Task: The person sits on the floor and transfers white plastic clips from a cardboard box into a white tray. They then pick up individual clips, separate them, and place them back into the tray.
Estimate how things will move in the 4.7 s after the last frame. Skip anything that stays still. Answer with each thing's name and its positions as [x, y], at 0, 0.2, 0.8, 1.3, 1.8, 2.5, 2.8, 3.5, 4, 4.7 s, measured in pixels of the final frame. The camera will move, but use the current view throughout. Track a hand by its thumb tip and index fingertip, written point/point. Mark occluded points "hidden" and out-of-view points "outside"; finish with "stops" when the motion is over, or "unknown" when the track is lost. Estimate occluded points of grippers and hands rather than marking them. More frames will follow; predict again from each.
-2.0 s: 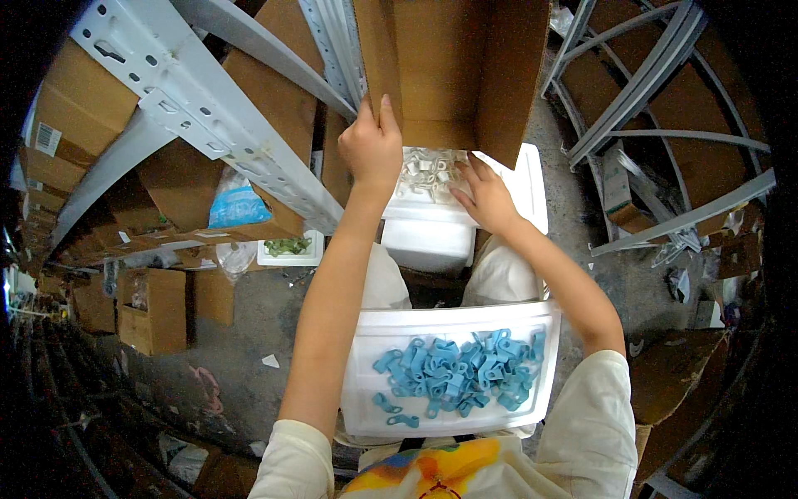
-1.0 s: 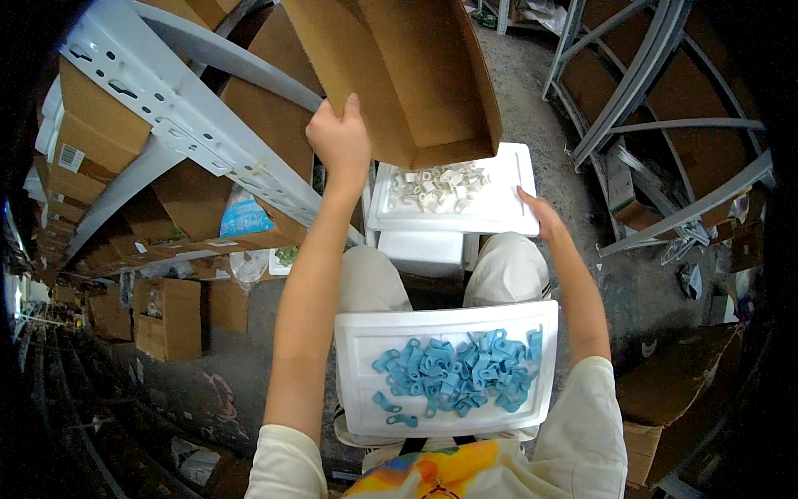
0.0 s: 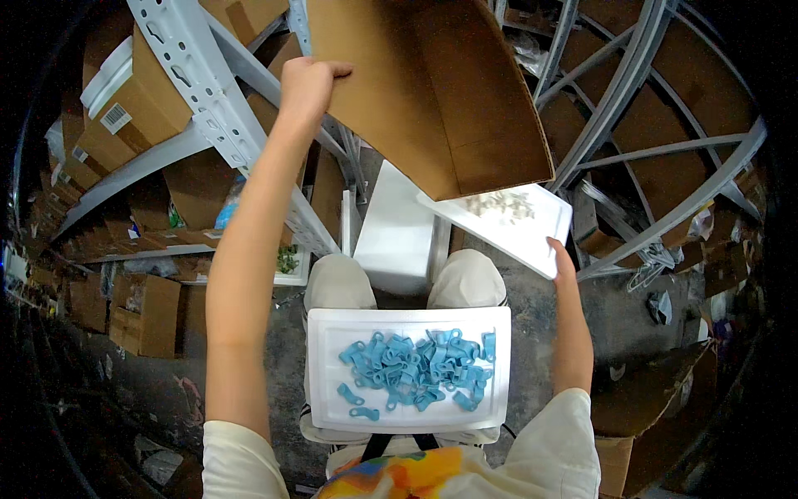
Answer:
open brown cardboard box: [430, 95] [421, 100] [403, 163] [404, 182] [397, 184] [368, 253] stops
white foam tray of white clips: [501, 218] [547, 227] [594, 241] [563, 226] [554, 228] [479, 258] [373, 313] [331, 336] [404, 358] [408, 360]
left hand: [349, 63]/[350, 69] [340, 71]/[340, 77] [341, 135]/[339, 138] [356, 152]/[354, 156] [357, 145]/[340, 142] [329, 288]/[341, 268] [301, 359]/[314, 331] [269, 394]/[275, 371] [311, 402]/[323, 378] [308, 397]/[312, 371]
right hand: [549, 239]/[545, 236] [587, 263]/[580, 259] [638, 297]/[631, 294] [629, 285]/[618, 278] [630, 290]/[620, 284] [601, 298]/[586, 290] [553, 300]/[543, 290] [475, 314]/[488, 295] [529, 367]/[537, 350] [521, 362]/[537, 332]

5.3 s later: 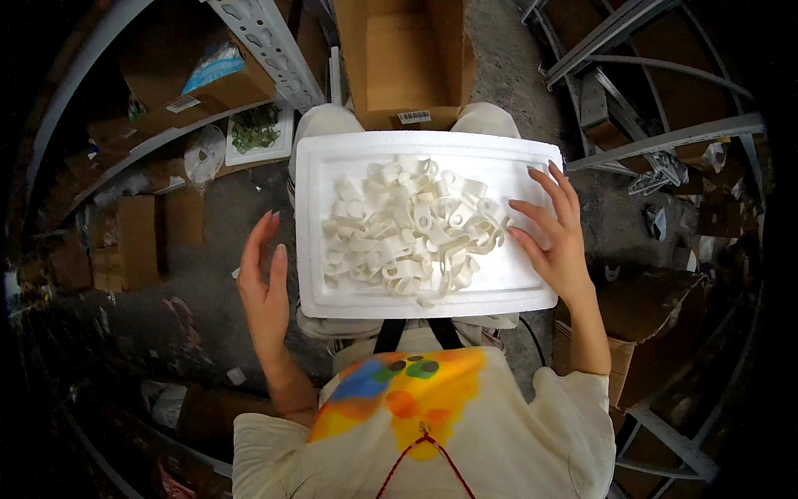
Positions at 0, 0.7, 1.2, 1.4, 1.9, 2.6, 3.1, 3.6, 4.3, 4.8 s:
white plastic hook clip: hidden hidden [473, 187] [474, 190] [492, 176] [453, 220] [481, 199] [491, 190] [461, 223] [460, 210]
white plastic hook clip: hidden hidden hidden hidden hidden [427, 224] [445, 218] [452, 224] [441, 212] [440, 212]
left hand: [281, 247]/[269, 217] [378, 248]/[384, 204] [373, 256]/[381, 213] [374, 254]/[380, 214] [382, 253]/[386, 212] [419, 235]/[416, 214] [419, 228]/[426, 203] [428, 235]/[433, 211] [437, 225]/[433, 203] [439, 236]/[440, 199]
right hand: [515, 234]/[519, 208] [511, 209]/[510, 187] [494, 204]/[492, 182] [493, 205]/[495, 181] [502, 200]/[504, 180] [464, 240]/[452, 218] [482, 212]/[468, 188] [488, 207]/[484, 171] [459, 248]/[457, 209] [460, 232]/[455, 202]

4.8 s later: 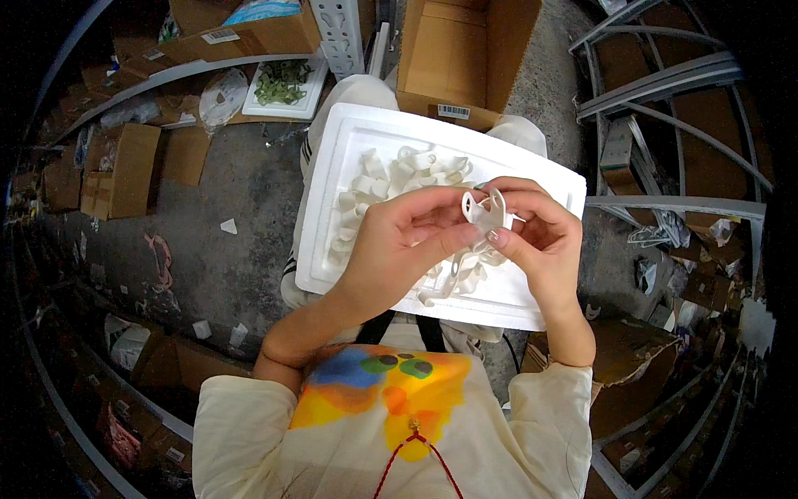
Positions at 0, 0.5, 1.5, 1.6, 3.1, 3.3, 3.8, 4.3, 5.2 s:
white plastic hook clip: [494, 215] [523, 204] [499, 221] [501, 220] [509, 202] [516, 199] [536, 200] [529, 198] [557, 183]
white plastic hook clip: [474, 211] [468, 209] [472, 218] [473, 221] [473, 218] [475, 217] [473, 213] [476, 206] [472, 194]
left hand: [467, 235]/[475, 198] [456, 213]/[454, 197] [463, 214]/[464, 202] [463, 213]/[463, 201] [462, 211]/[465, 204] [461, 210]/[465, 201] [457, 207]/[461, 197] [461, 200]/[463, 190] [449, 184]/[467, 178]
right hand: [489, 236]/[491, 206] [540, 208]/[513, 192] [508, 219]/[491, 201] [509, 217]/[491, 199] [533, 218]/[506, 182] [527, 221]/[511, 174] [529, 218]/[526, 189] [517, 216]/[523, 188] [553, 180]/[537, 138]

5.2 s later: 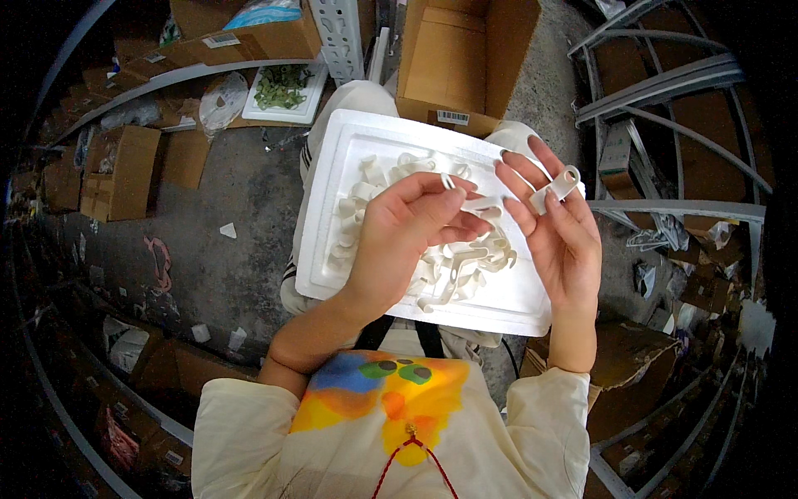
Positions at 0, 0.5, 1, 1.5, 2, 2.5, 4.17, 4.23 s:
white plastic hook clip: [556, 190] [556, 188] [544, 192] [527, 192] [516, 204] [517, 206] [536, 201] [537, 202]
white plastic hook clip: [471, 201] [484, 205] [496, 215] [494, 205] [491, 199] [497, 200] [496, 213] [496, 213]
left hand: [449, 192]/[467, 185] [468, 201]/[475, 184] [485, 213]/[487, 194] [474, 195]/[480, 178] [479, 196]/[482, 178] [479, 198]/[480, 179] [484, 209]/[486, 187] [484, 208]/[486, 187]
right hand: [552, 187]/[536, 144] [554, 195]/[547, 170] [565, 192]/[536, 175] [543, 194]/[522, 177] [520, 209]/[515, 183] [524, 206]/[517, 184] [550, 198]/[535, 184] [551, 199]/[534, 188]

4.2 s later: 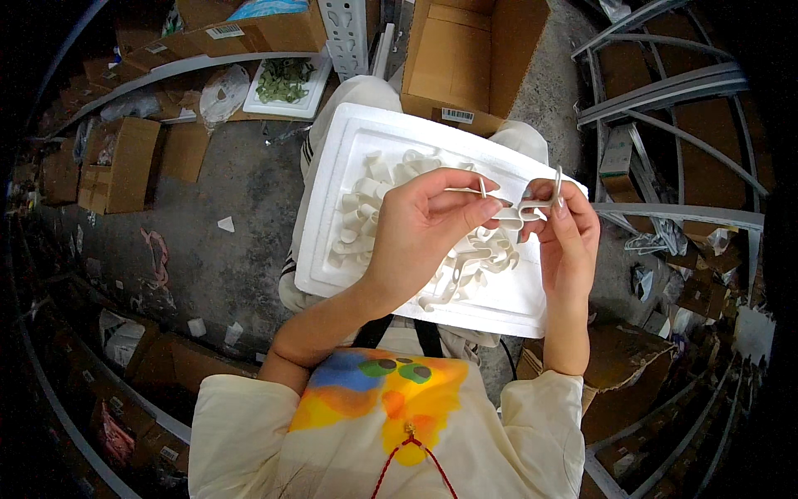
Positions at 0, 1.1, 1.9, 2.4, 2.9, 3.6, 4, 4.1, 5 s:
white plastic hook clip: [541, 202] [531, 206] [514, 209] [504, 209] [511, 213] [518, 217] [508, 212] [510, 230] [512, 249]
white plastic hook clip: [500, 212] [499, 214] [495, 211] [488, 206] [491, 209] [496, 206] [490, 205] [496, 217] [505, 239]
left hand: [488, 207]/[490, 186] [486, 211]/[487, 187] [487, 206]/[487, 185] [484, 201]/[482, 180] [490, 210]/[490, 182] [503, 234]/[506, 202] [499, 231]/[498, 214] [496, 251]/[501, 226] [502, 273]/[509, 254]
right hand: [555, 200]/[539, 188] [519, 234]/[534, 206] [519, 240]/[519, 208] [499, 243]/[505, 205] [505, 232]/[517, 205] [510, 240]/[520, 212] [510, 241]/[522, 212] [528, 227]/[541, 194] [511, 257]/[521, 242]

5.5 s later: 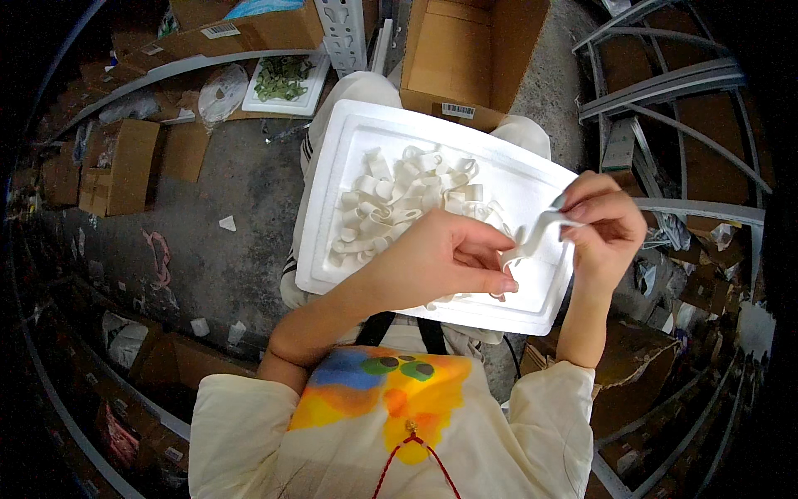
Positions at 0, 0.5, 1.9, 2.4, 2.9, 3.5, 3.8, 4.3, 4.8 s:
white plastic hook clip: [536, 233] [504, 246] [511, 245] [506, 243] [508, 248] [501, 250] [501, 259] [497, 243] [480, 240]
white plastic hook clip: [506, 266] [520, 257] [521, 238] [514, 239] [511, 243] [496, 246] [497, 254] [492, 237] [481, 234]
left hand: [503, 291]/[516, 262] [502, 294]/[513, 249] [493, 277]/[500, 223] [479, 270]/[500, 222] [477, 273]/[495, 235] [471, 267]/[484, 240] [474, 281]/[486, 253] [471, 268]/[480, 236] [459, 243]/[469, 205]
right hand: [553, 228]/[571, 217] [525, 238]/[526, 226] [518, 244]/[523, 214] [513, 242]/[517, 214] [510, 243]/[509, 223] [505, 246]/[515, 225] [506, 244]/[511, 233] [507, 240]/[512, 214] [500, 282]/[493, 223]

